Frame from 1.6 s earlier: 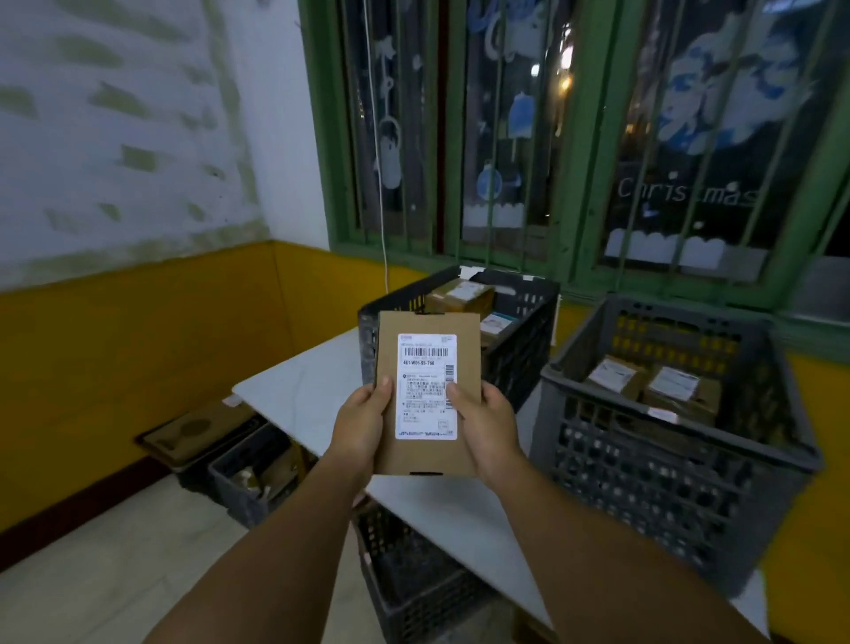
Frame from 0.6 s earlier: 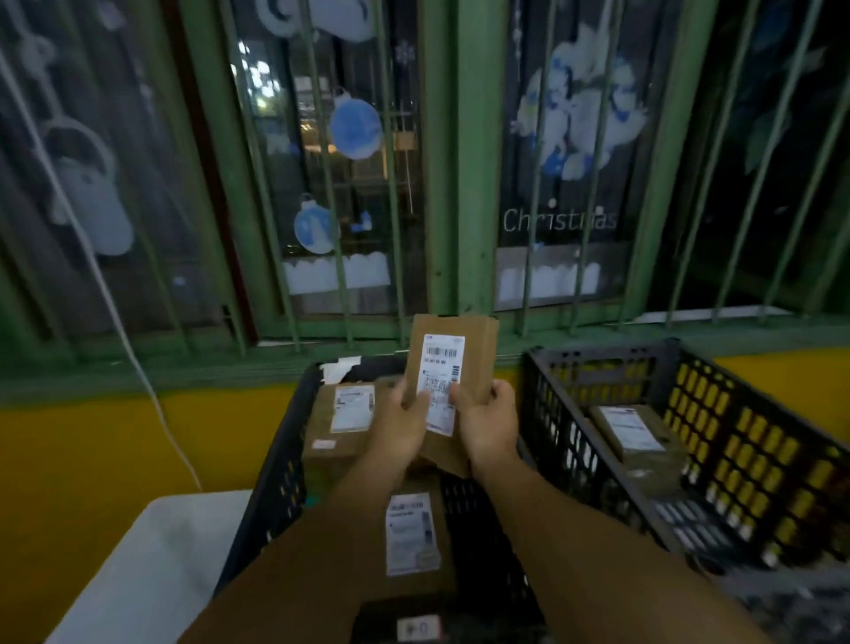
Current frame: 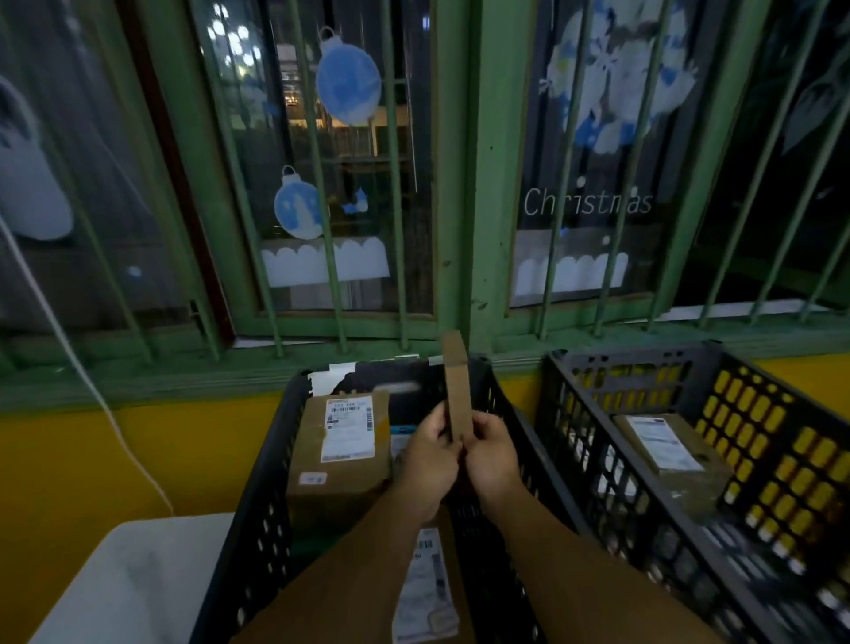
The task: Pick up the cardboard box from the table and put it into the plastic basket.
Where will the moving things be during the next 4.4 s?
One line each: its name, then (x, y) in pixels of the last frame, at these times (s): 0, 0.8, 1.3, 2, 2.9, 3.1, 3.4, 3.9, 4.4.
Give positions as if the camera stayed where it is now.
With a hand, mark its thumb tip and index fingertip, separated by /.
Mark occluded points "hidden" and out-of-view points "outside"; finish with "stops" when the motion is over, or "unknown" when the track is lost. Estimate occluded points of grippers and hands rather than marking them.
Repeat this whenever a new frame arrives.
flat cardboard box with white shipping label: (457, 385) (457, 417) (439, 420) (434, 419) hidden hidden hidden hidden hidden
left hand: (457, 441)/(463, 403) (459, 431)/(475, 444) (437, 437)/(448, 442) (435, 411)/(438, 419) unknown
right hand: (469, 430)/(460, 417) (468, 429)/(457, 443) (444, 442)/(432, 440) (467, 415)/(481, 420) unknown

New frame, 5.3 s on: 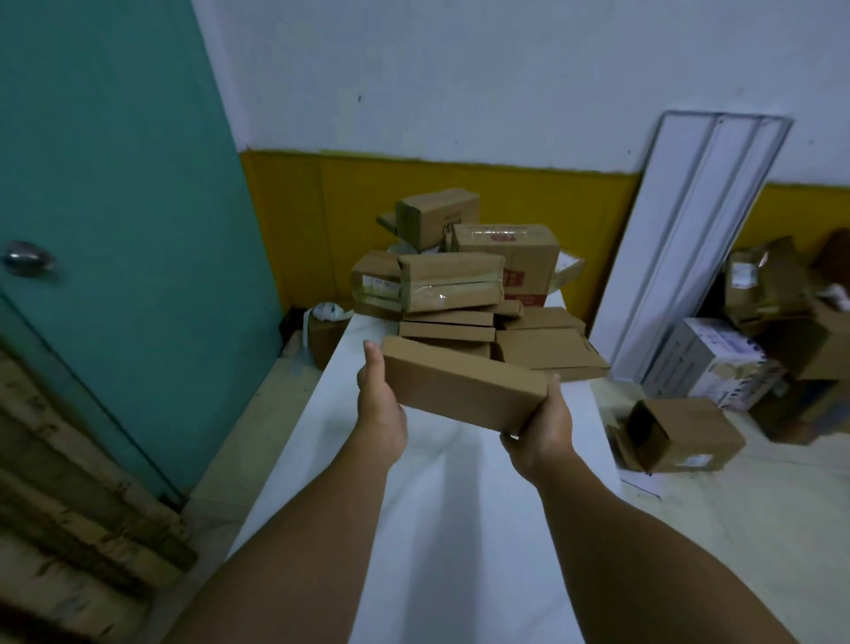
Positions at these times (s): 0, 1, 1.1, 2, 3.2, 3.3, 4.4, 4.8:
flat cardboard box with white shipping label: (464, 385) (541, 393) (550, 398) (496, 382) (472, 339) (460, 349) hidden hidden
left hand: (371, 339)/(388, 350) (525, 412)/(505, 374) (524, 407)/(504, 359) (446, 378)/(432, 316) (414, 347)/(395, 305) (402, 355)/(394, 316) unknown
right hand: (542, 376)/(519, 375) (609, 398)/(598, 400) (627, 369)/(621, 365) (531, 355)/(542, 314) (523, 344)/(529, 309) (511, 349)/(520, 313) outside unknown

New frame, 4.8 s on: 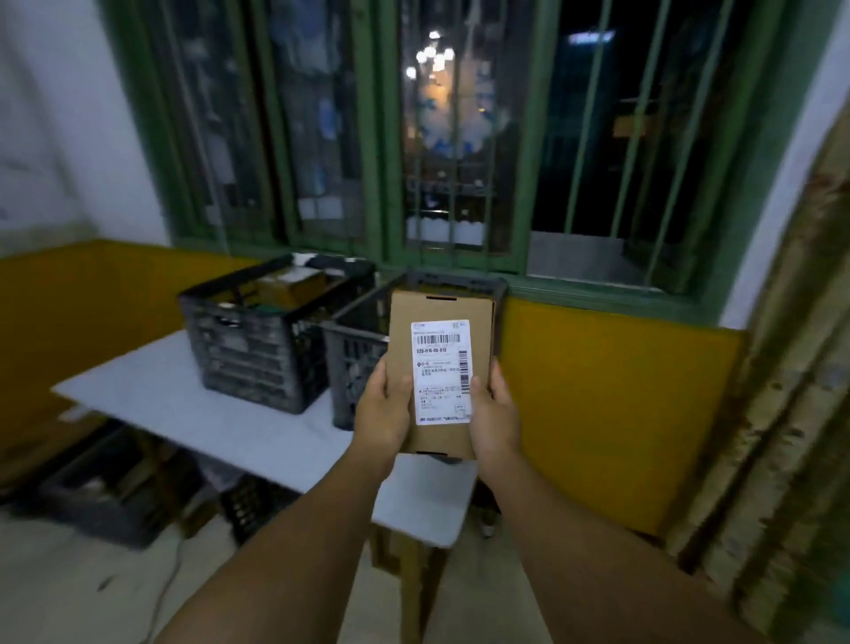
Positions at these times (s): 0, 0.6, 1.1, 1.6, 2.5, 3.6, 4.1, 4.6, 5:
flat cardboard box with white shipping label: (441, 374) (178, 317) (230, 243) (302, 236) (327, 260) (336, 278) (339, 281) (322, 274) (295, 265)
left hand: (404, 371)/(402, 351) (147, 321)/(135, 304) (212, 242)/(205, 232) (299, 244)/(303, 237) (323, 278)/(325, 276) (334, 287)/(339, 286) (329, 286)/(335, 288) (312, 273)/(318, 280) (313, 245)/(324, 249)
right hand: (480, 373)/(488, 351) (209, 313)/(221, 293) (244, 246)/(252, 240) (307, 244)/(316, 243) (332, 276)/(332, 280) (329, 280)/(339, 300) (344, 288)/(342, 294) (329, 278)/(341, 297) (322, 245)/(325, 251)

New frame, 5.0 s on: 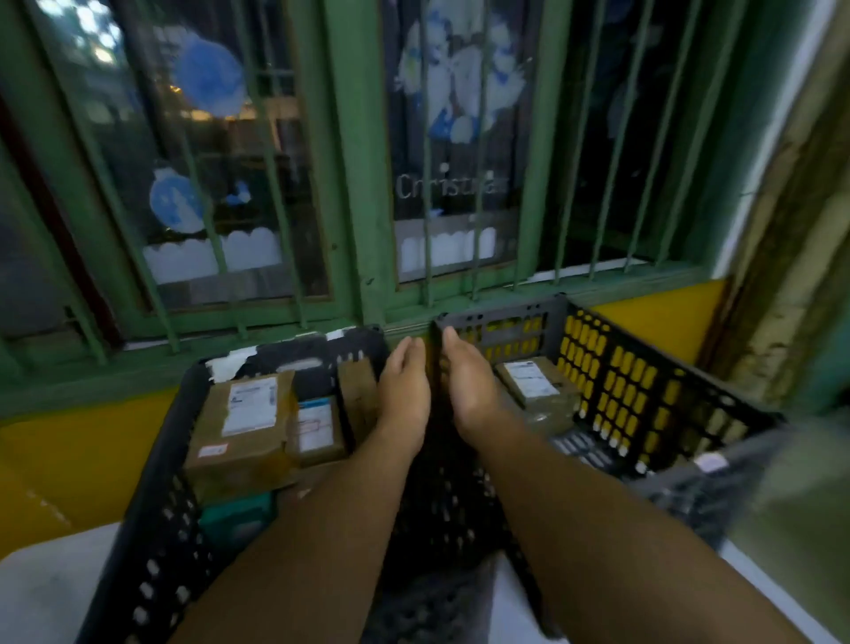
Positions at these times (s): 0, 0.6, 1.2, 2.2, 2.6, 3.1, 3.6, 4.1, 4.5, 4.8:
left hand: (418, 338)/(412, 334) outside outside outside outside outside outside outside outside outside
right hand: (444, 332)/(431, 340) outside unknown

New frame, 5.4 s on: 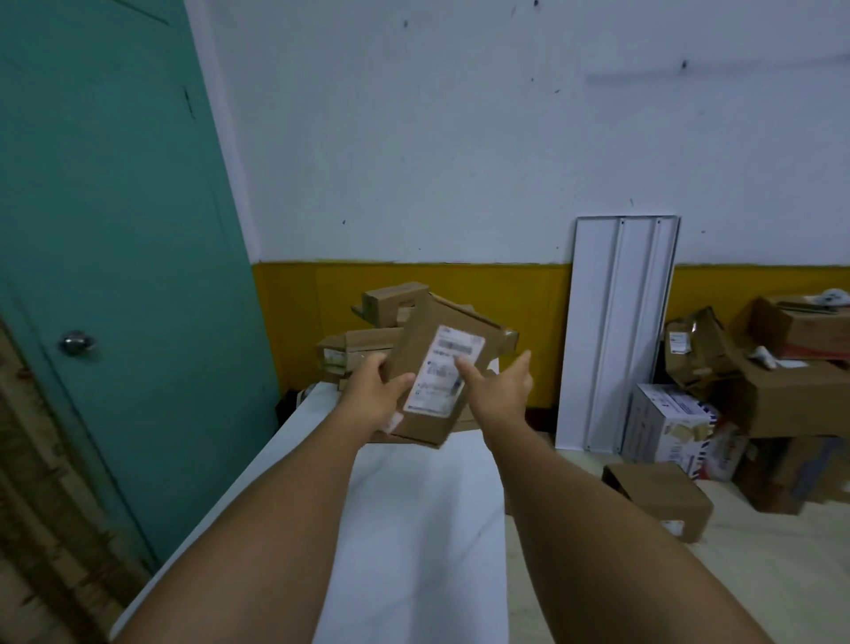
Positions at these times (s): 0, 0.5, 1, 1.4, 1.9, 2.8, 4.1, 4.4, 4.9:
flat cardboard box with label and small red-edged sticker: (437, 370) (417, 359) (416, 356) (403, 348) (157, 442) hidden hidden hidden hidden
left hand: (411, 371)/(401, 358) (379, 351)/(386, 350) (380, 349)/(387, 348) (365, 346)/(372, 343) (98, 453)/(96, 444) unknown
right hand: (459, 359)/(514, 348) (459, 350)/(456, 345) (463, 349)/(457, 346) (450, 345)/(444, 339) (222, 412)/(214, 415) unknown

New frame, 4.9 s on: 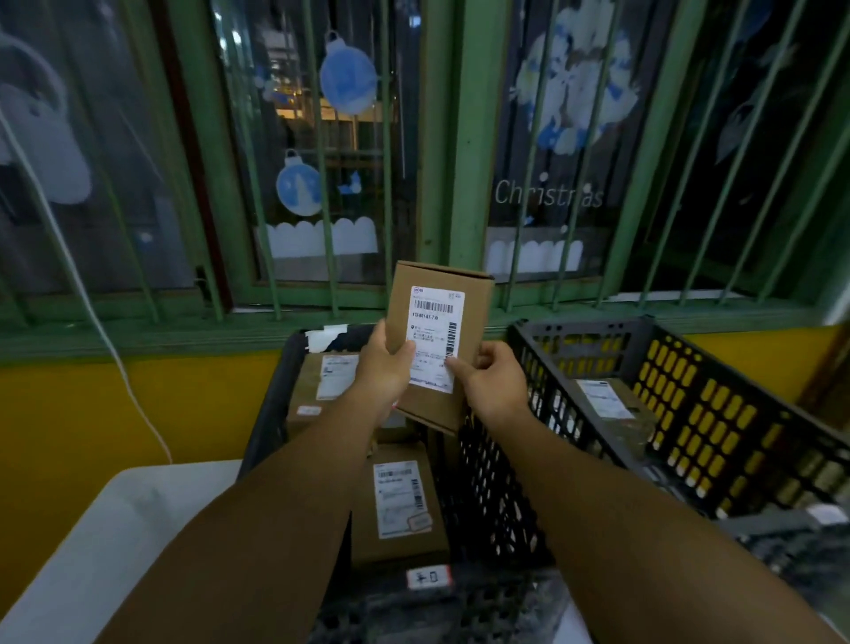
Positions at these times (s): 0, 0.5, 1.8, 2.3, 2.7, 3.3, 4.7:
flat cardboard box with label and small red-edged sticker: (437, 345) (468, 364) (432, 417) (448, 410) (445, 416) (482, 443) hidden
left hand: (410, 337)/(398, 319) (451, 345)/(470, 376) (443, 429)/(448, 449) (452, 414)/(455, 431) (426, 405)/(422, 425) (691, 367)/(669, 363) unknown
right hand: (451, 357)/(471, 353) (450, 421)/(468, 394) (441, 421)/(426, 444) (462, 421)/(448, 439) (461, 406)/(458, 428) (771, 381)/(746, 388) unknown

